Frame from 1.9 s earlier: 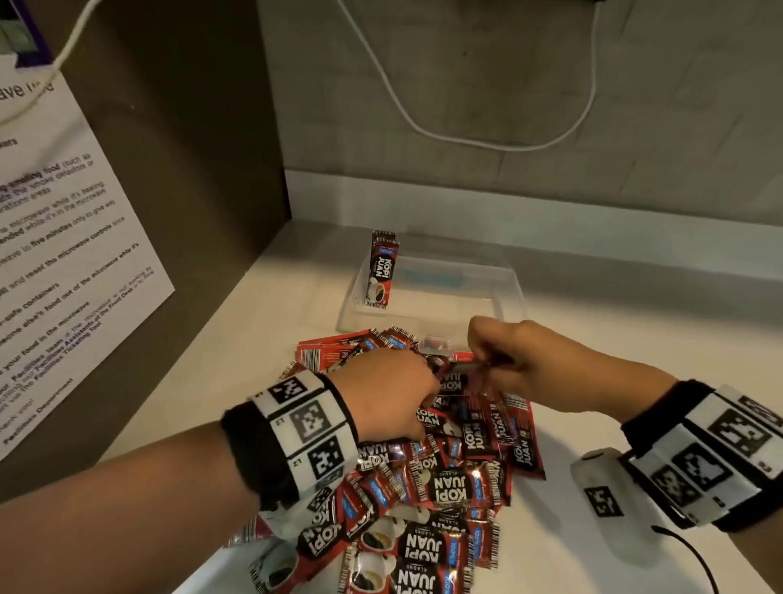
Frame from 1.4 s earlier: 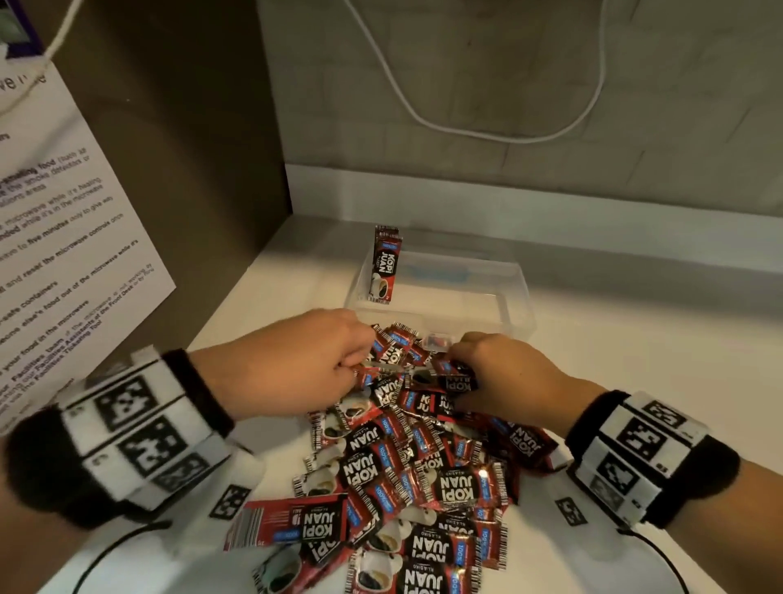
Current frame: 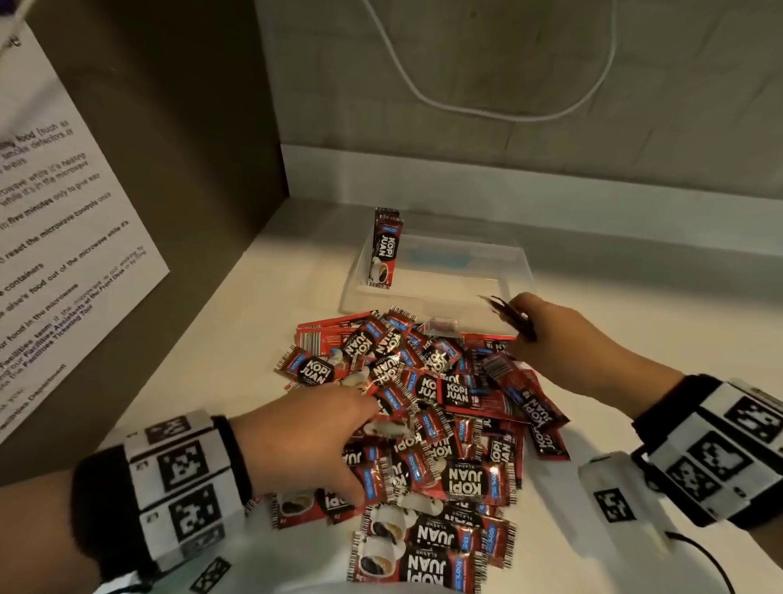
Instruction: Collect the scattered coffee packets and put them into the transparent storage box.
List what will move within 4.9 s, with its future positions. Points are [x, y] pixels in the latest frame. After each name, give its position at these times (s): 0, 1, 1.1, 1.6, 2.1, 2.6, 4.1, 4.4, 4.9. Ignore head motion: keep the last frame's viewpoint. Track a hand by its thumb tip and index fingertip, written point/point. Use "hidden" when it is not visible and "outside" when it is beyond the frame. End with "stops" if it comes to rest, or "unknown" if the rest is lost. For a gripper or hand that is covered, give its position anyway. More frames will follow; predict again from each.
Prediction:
pile of red coffee packets: [422, 435] [416, 429] [417, 428] [420, 431] [430, 414] stops
bunch of red coffee packets: [514, 318] [485, 367] [481, 373] [475, 344] [362, 416] [384, 376] [523, 241] [522, 246] [523, 248]
small bunch of red coffee packets: [382, 429] [383, 370] [383, 380] [367, 321] [318, 270] [317, 252] hidden hidden hidden
left hand: [380, 497]/[373, 439] [393, 432]/[375, 390] [389, 438]/[379, 389] [385, 345]/[385, 342] [340, 306]/[349, 271] [347, 269]/[349, 263] [524, 263]/[507, 227] [524, 265]/[505, 237] [543, 268]/[508, 239]
right hand: [505, 343]/[505, 322] [486, 421]/[472, 380] [484, 424]/[471, 383] [463, 373]/[455, 355] [379, 433]/[339, 389] [385, 392]/[379, 377] [490, 274]/[503, 237] [496, 288]/[502, 243] [497, 294]/[503, 245]

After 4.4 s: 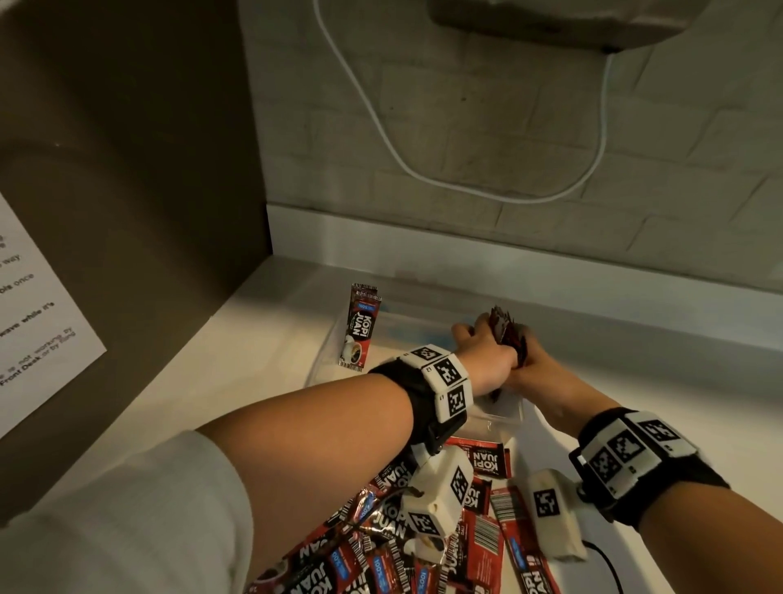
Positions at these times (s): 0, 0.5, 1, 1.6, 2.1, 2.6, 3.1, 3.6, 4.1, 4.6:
pile of red coffee packets: [398, 539] [398, 539] [398, 539] [398, 539] [398, 539] [326, 569] [349, 522] [346, 546] [345, 554] [376, 566]
bunch of red coffee packets: [508, 337] [509, 338] [509, 335] [507, 342] [490, 371] stops
bunch of red coffee packets: hidden hidden hidden hidden hidden [201, 553] [298, 449] [329, 472] [322, 506] [333, 485]
bunch of red coffee packets: hidden hidden hidden hidden hidden hidden hidden hidden [394, 526] [449, 493]
left hand: [509, 358]/[490, 321] [529, 366]/[494, 322] [547, 359]/[498, 319] [559, 357]/[483, 315] [307, 489]/[285, 456] outside [287, 498]/[328, 462] [335, 508]/[329, 441] [326, 524]/[320, 503] [325, 499]/[332, 490]
right hand: [476, 387]/[487, 327] [478, 390]/[488, 331] [490, 391]/[502, 326] [492, 389]/[514, 322] [435, 534]/[416, 494] outside/[303, 554] [394, 581]/[370, 501] [355, 580]/[363, 516] outside/[399, 517] [449, 517]/[458, 505]

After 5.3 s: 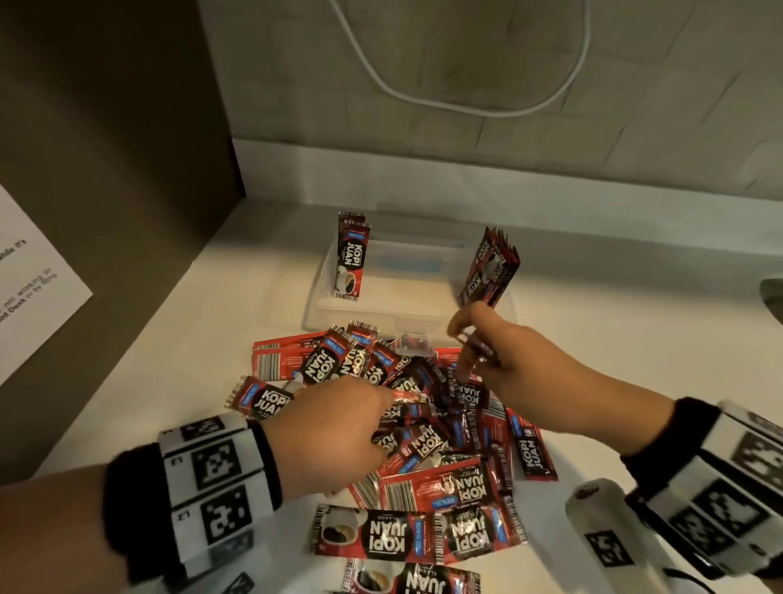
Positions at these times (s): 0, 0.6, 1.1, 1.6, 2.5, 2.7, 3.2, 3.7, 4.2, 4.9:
pile of red coffee packets: [410, 447] [410, 447] [406, 441] [417, 428] stops
bunch of red coffee packets: [398, 410] [392, 523] [400, 447] [441, 544] [432, 431] [418, 311] [463, 221] hidden hidden hidden
bunch of red coffee packets: [480, 348] [418, 390] [438, 423] [466, 375] [467, 322] [520, 258] [525, 234] hidden hidden hidden
left hand: [389, 439]/[384, 423] [396, 546]/[416, 474] [390, 468]/[395, 465] [399, 531]/[407, 511] [441, 457]/[447, 450] [463, 359]/[458, 330] [495, 231]/[464, 211] [469, 301]/[461, 249] [490, 288]/[472, 245] [498, 289]/[476, 246]
right hand: [467, 363]/[447, 339] [402, 413]/[401, 389] [436, 504]/[424, 437] [460, 384]/[443, 370] [438, 356]/[430, 314] [466, 267]/[484, 267] [500, 230]/[506, 202] [487, 275]/[534, 230] [479, 270]/[493, 244] [482, 269]/[501, 245]

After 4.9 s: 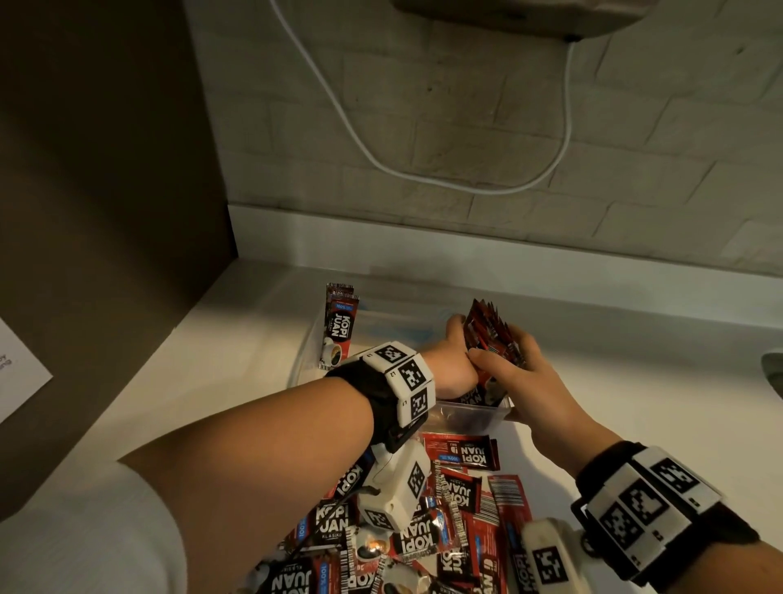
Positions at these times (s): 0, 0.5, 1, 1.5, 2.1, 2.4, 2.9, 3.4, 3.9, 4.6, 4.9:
pile of red coffee packets: [404, 539] [404, 539] [404, 539] [404, 539] [404, 539] [404, 539] [404, 539] [404, 539] [357, 566] outside outside
bunch of red coffee packets: [491, 347] [489, 349] [482, 356] [481, 357] [487, 352] [493, 350] [494, 353] [483, 363] stops
bunch of red coffee packets: hidden hidden hidden hidden hidden hidden hidden hidden hidden [452, 455] [507, 455]
left hand: [489, 369]/[467, 319] [473, 383]/[461, 305] [435, 389]/[427, 353] [413, 385]/[412, 380] [458, 358]/[449, 344] [485, 367]/[483, 371] [472, 364]/[462, 354] [421, 360]/[432, 330] [288, 567]/[299, 416] [287, 563]/[300, 526] [341, 541]/[328, 514]
right hand: [471, 352]/[492, 323] [486, 335]/[502, 320] [494, 335]/[509, 330] [500, 332]/[506, 334] [496, 332]/[490, 336] [500, 324]/[483, 332] [503, 322]/[486, 330] [518, 347]/[522, 346] [434, 569]/[421, 431] [444, 470]/[441, 442] [511, 472]/[511, 474]

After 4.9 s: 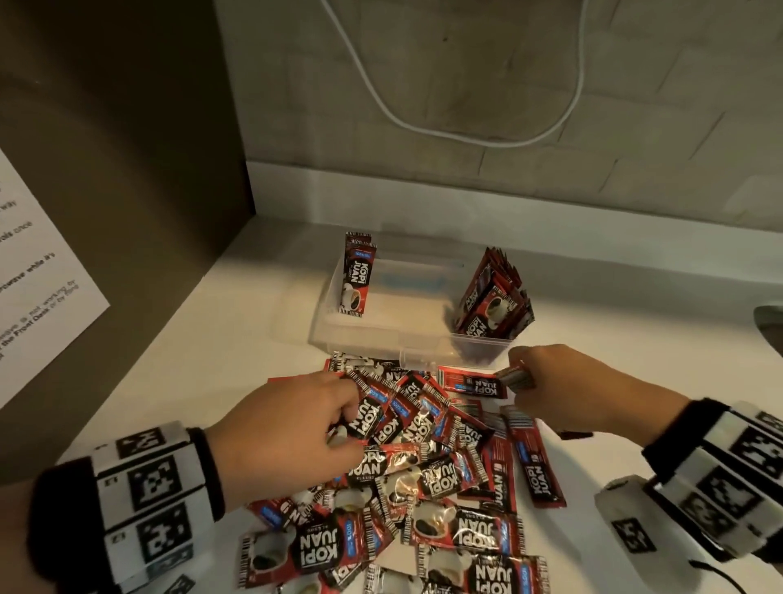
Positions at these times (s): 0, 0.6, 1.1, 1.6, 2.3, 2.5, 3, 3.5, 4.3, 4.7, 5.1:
bunch of red coffee packets: [514, 376] [518, 418] [459, 421] [437, 412] [433, 452] [434, 404] [362, 422] [410, 376] [403, 432] [405, 434] [363, 483]
small bunch of red coffee packets: hidden hidden [330, 363] [337, 377] [345, 361] [341, 362] [297, 349] [239, 358] [313, 374] [324, 362] [336, 378]
left hand: [371, 437]/[360, 418] [377, 450]/[380, 452] [338, 393]/[340, 360] [348, 409]/[348, 378] [336, 383]/[344, 355] [325, 378]/[341, 340] [289, 358]/[310, 352] [243, 328]/[253, 336] [320, 400]/[320, 353] [320, 363]/[338, 346] [334, 401]/[355, 368]
right hand: [517, 391]/[517, 390] [501, 445]/[524, 434] [438, 454]/[428, 426] [437, 434]/[435, 419] [428, 472]/[430, 459] [429, 419]/[410, 403] [374, 446]/[355, 402] [416, 391]/[393, 377] [400, 471]/[402, 414] [408, 465]/[411, 417] [390, 488]/[345, 453]

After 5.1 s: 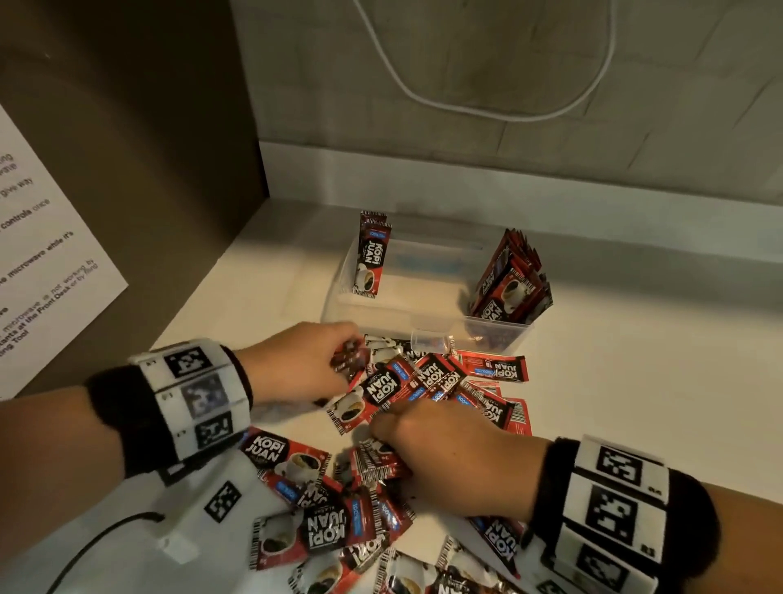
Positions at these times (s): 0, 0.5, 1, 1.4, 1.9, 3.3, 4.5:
bunch of red coffee packets: [509, 279] [509, 279] [509, 279] [509, 279] [514, 271] [480, 265] [485, 269]
bunch of red coffee packets: [377, 463] [427, 303] [441, 241] [458, 233] hidden hidden hidden
small bunch of red coffee packets: [350, 359] [327, 250] hidden hidden hidden hidden hidden
left hand: [348, 382]/[370, 350] [373, 256]/[376, 205] [480, 231]/[469, 185] [489, 213]/[470, 174] [517, 222]/[511, 232] [463, 235]/[456, 235] [454, 270]/[453, 253]
right hand: [404, 468]/[359, 433] [414, 337]/[402, 305] [431, 295]/[437, 204] [558, 204]/[567, 213] [534, 225]/[499, 242] [500, 222]/[462, 239] [503, 223]/[479, 241]

